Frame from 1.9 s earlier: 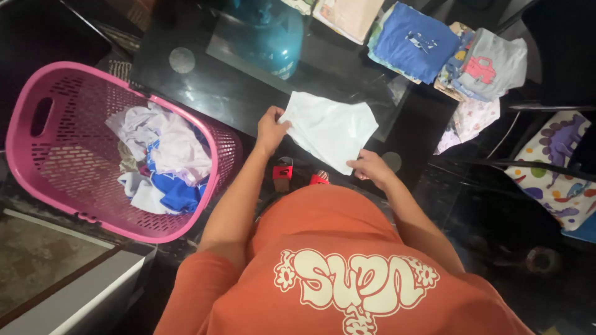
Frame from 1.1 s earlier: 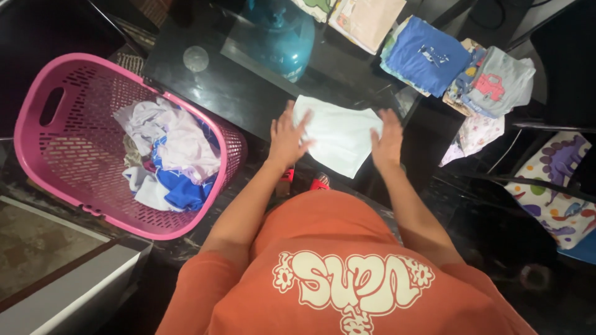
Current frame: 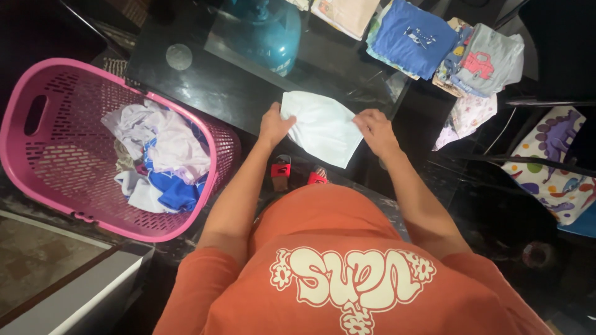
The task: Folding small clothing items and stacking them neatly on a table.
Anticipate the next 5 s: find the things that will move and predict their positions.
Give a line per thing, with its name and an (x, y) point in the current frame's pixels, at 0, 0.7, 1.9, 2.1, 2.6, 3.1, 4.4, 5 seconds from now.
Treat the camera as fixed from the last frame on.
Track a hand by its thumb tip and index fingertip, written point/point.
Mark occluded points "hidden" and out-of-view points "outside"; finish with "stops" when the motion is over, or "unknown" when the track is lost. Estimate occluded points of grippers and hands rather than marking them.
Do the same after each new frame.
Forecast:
white shirt with green dinosaur print: (322, 127) (337, 126) (317, 128) (313, 127) (312, 123) (311, 126) (403, 92) (432, 65)
left hand: (294, 117)/(282, 109) (311, 130)/(301, 111) (307, 141)/(298, 137) (299, 138)/(292, 135) (313, 145)/(301, 109) (305, 141)/(299, 111) (380, 97)/(381, 87) (410, 79)/(407, 68)
right hand: (357, 124)/(356, 120) (358, 114)/(370, 100) (314, 108)/(309, 100) (307, 105)/(306, 97) (312, 145)/(317, 110) (321, 116)/(323, 88) (428, 101)/(441, 76) (476, 65)/(491, 41)

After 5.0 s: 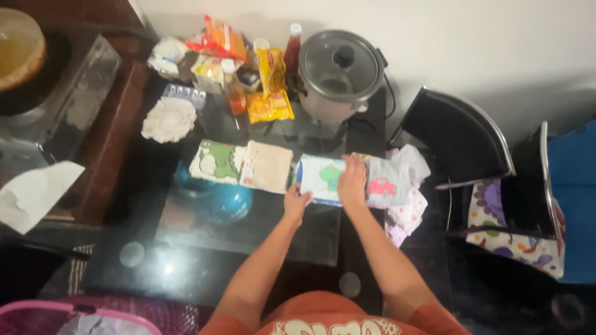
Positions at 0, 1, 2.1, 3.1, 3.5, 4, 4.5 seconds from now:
white shirt with green dinosaur print: (323, 177) (279, 205) stops
white Spider-Man sleeveless shirt: (88, 327) (88, 327) (126, 334) outside outside outside (208, 294)
left hand: (311, 192)/(306, 185) (254, 241)/(240, 224) outside outside outside (196, 320)/(189, 308) (123, 302)/(120, 292)
right hand: (346, 172)/(345, 156) (257, 228)/(247, 210) (153, 322)/(144, 317) outside outside (218, 299)/(215, 292) (278, 264)/(277, 254)

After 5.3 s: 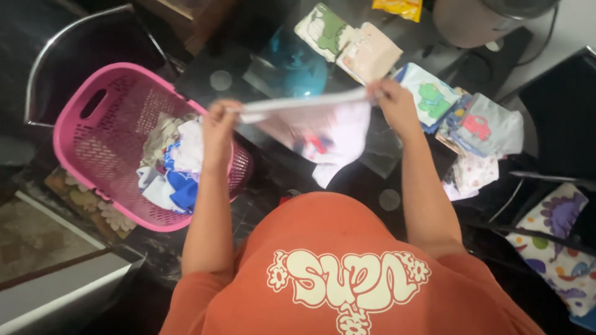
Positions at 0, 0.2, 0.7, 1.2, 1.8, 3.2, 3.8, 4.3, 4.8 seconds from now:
white Spider-Man sleeveless shirt: (315, 130) (286, 79) (331, 128) (339, 128) (344, 127) (350, 135) (353, 134) (350, 143) (352, 153)
left hand: (237, 113)/(239, 107) (223, 109)/(221, 88) (359, 192)/(365, 184) (313, 149)/(311, 122) (309, 166)/(318, 160) (293, 145)/(288, 136) (332, 140)/(334, 131) (339, 131)/(348, 111) (340, 119)/(345, 113)
right hand: (378, 93)/(372, 89) (374, 59)/(365, 53) (409, 120)/(401, 109) (356, 166)/(371, 145) (358, 197)/(362, 186) (392, 165)/(399, 163) (394, 167)/(402, 164) (403, 151)/(410, 139) (410, 146)/(412, 140)

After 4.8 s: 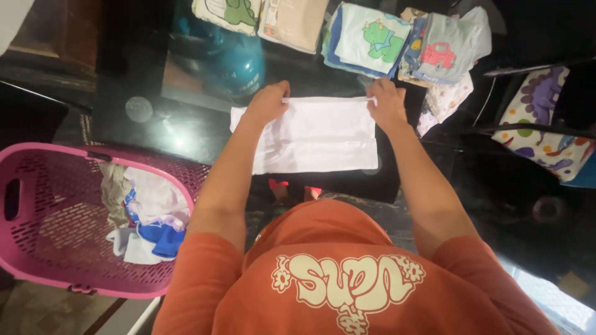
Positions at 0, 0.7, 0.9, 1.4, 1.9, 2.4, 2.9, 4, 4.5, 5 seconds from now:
white Spider-Man sleeveless shirt: (312, 134) (310, 142) (310, 141) (328, 138) (294, 144) (294, 147) (318, 134) (296, 144) (283, 133) (284, 140)
left hand: (284, 102)/(286, 94) (257, 150)/(250, 123) (255, 169)/(252, 121) (270, 180)/(266, 126) (264, 172)/(263, 130) (263, 177)/(261, 128) (291, 173)/(278, 127) (278, 154)/(270, 119) (278, 151)/(267, 146) (274, 155)/(269, 151)
right hand: (370, 102)/(369, 95) (374, 129)/(380, 125) (364, 131)/(380, 127) (389, 122)/(399, 105) (311, 135)/(331, 97) (322, 144)/(326, 120) (357, 121)/(363, 115) (288, 182)/(283, 153) (317, 156)/(302, 144) (319, 161)/(312, 150)

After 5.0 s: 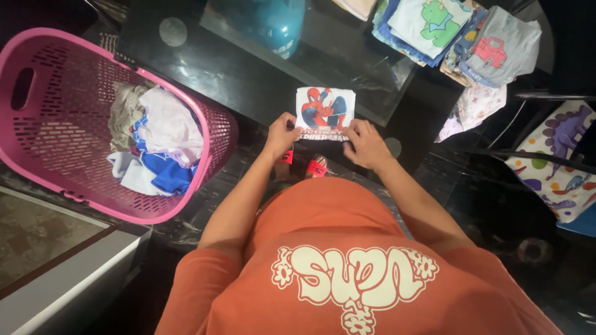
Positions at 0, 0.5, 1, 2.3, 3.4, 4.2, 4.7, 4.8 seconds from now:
white Spider-Man sleeveless shirt: (325, 113) (324, 116) (324, 118) outside (345, 6) stops
cream baby pants: (125, 112) (125, 112) (125, 112) (125, 112) (125, 112) (170, 146) (182, 147) (155, 168)
left hand: (301, 129)/(297, 124) (304, 125)/(303, 107) (315, 126)/(289, 94) (350, 2)/outside (265, 144)/(256, 126) (165, 186)/(151, 168) (161, 184)/(141, 170) (170, 186)/(143, 171)
right hand: (347, 144)/(345, 131) (341, 144)/(340, 132) (337, 128)/(364, 97) (405, 18)/outside (265, 128)/(246, 114) (188, 133)/(185, 132) (196, 135)/(197, 132) (193, 146)/(197, 142)

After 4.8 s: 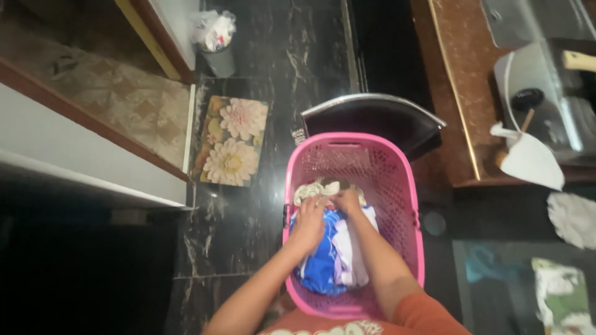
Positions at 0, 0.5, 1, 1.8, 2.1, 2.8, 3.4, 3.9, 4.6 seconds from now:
cream baby pants: (319, 192) (395, 251) outside outside outside outside outside outside outside
left hand: (320, 223)/(326, 197) (378, 259)/(377, 230) (468, 334)/(471, 321) outside outside outside outside (485, 325)/(478, 314) (449, 319)/(449, 307)
right hand: (330, 197)/(333, 198) (409, 287)/(414, 254) outside outside outside outside outside outside (450, 331)/(443, 328)

